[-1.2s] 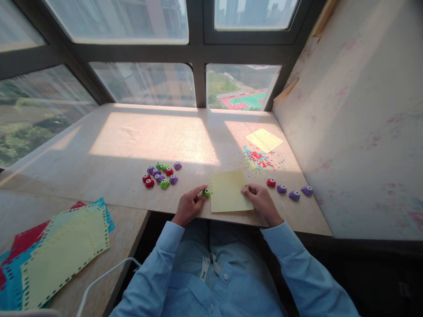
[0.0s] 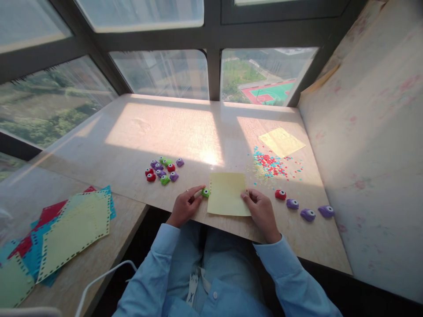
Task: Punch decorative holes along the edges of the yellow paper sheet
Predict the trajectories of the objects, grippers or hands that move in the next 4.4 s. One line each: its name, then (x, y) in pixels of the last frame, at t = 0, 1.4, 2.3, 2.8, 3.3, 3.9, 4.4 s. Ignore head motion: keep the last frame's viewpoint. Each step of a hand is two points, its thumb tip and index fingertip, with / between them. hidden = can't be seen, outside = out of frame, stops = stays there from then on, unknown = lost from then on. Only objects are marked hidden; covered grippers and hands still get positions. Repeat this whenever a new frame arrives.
right hand: (242, 194)/(239, 196) (246, 194)/(242, 194) (245, 195)/(242, 195) (246, 195)/(243, 197) (243, 195)/(241, 198) (246, 199)/(249, 187) (223, 203)/(222, 192)

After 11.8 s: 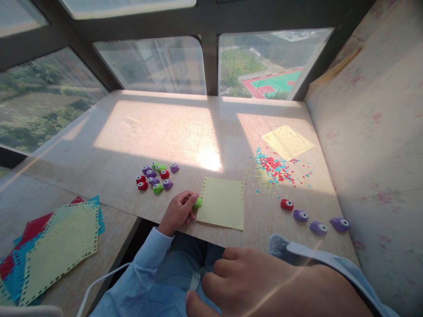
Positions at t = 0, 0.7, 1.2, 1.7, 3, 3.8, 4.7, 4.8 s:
pale yellow paper sheet with punched edges: (222, 202) (222, 196) (228, 193) stops
green craft punch: (198, 203) (197, 202) (196, 202) (193, 200) (201, 222) (244, 226) (259, 208) (254, 208)
left hand: (199, 195)/(198, 202) (195, 196)/(198, 200) (192, 196)/(198, 200) (190, 193)/(194, 196) (196, 217)/(202, 220) (230, 231)/(233, 230) (230, 219)/(231, 212) (229, 219)/(230, 212)
right hand: outside/(201, 314) (224, 205)/(208, 173) (225, 199)/(210, 170) (213, 205)/(206, 185) (200, 231)/(193, 220) (239, 235)/(243, 212) (256, 212)/(254, 203) (254, 212)/(250, 205)

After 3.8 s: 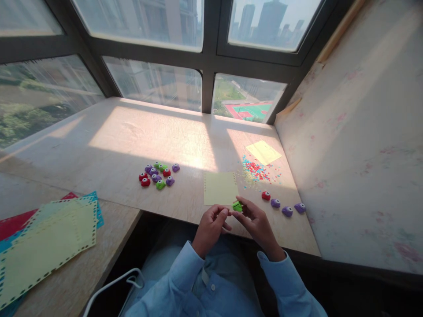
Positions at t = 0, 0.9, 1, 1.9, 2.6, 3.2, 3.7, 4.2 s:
green craft punch: (237, 207) (247, 196) (243, 198) (237, 194) (237, 193) (237, 194) (235, 191) (233, 192)
left hand: (228, 209)/(229, 212) (224, 208)/(225, 203) stops
right hand: (234, 212)/(236, 198) (245, 199)/(243, 194) (243, 200)/(240, 195) (240, 195)/(233, 190) (239, 194)/(232, 190) (239, 194)/(232, 190) (236, 195)/(232, 188) (231, 194)/(233, 191)

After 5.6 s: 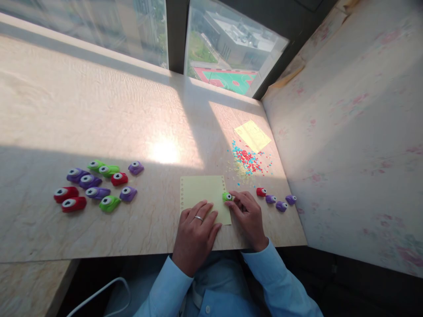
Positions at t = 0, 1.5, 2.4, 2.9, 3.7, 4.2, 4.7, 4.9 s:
green craft punch: (227, 196) (225, 197) (227, 196) (227, 195) (238, 188) (251, 179) (258, 206) (266, 206)
left hand: (218, 222)/(219, 215) (218, 223)/(217, 222) stops
right hand: (229, 200)/(227, 193) (226, 196)/(235, 194) (228, 199)/(230, 192) (224, 197)/(230, 191) (238, 185)/(237, 177) (253, 181)/(250, 178) (260, 209)/(258, 202) (269, 206)/(265, 200)

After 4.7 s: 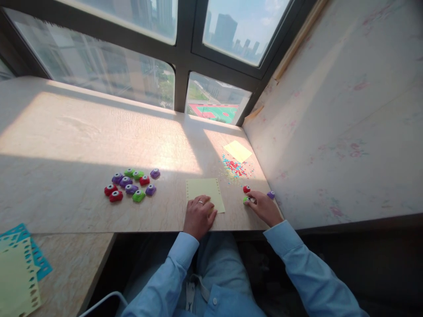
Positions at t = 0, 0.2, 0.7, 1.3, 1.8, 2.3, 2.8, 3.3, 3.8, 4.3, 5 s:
purple craft punch: (151, 189) (151, 189) (151, 189) (151, 189) (151, 189) (151, 189) (151, 189) (151, 189) (151, 191) (173, 204) (184, 205)
left hand: (214, 210)/(214, 210) (214, 210)/(213, 210) (214, 209)/(213, 210) (213, 209)/(213, 209) (213, 207)/(215, 207) (170, 209)/(170, 207) (150, 203)/(144, 195) (158, 196)/(147, 188) (154, 193)/(146, 187) (172, 208)/(174, 199) (183, 208)/(183, 199)
right hand: (247, 201)/(245, 197) (253, 198)/(250, 194) (238, 208)/(235, 208) (239, 209)/(235, 208) (239, 209)/(236, 209) (239, 210)/(235, 209) (239, 210)/(235, 209) (239, 210)/(236, 210) (239, 210)/(236, 209) (239, 210)/(236, 209) (229, 212)/(229, 202)

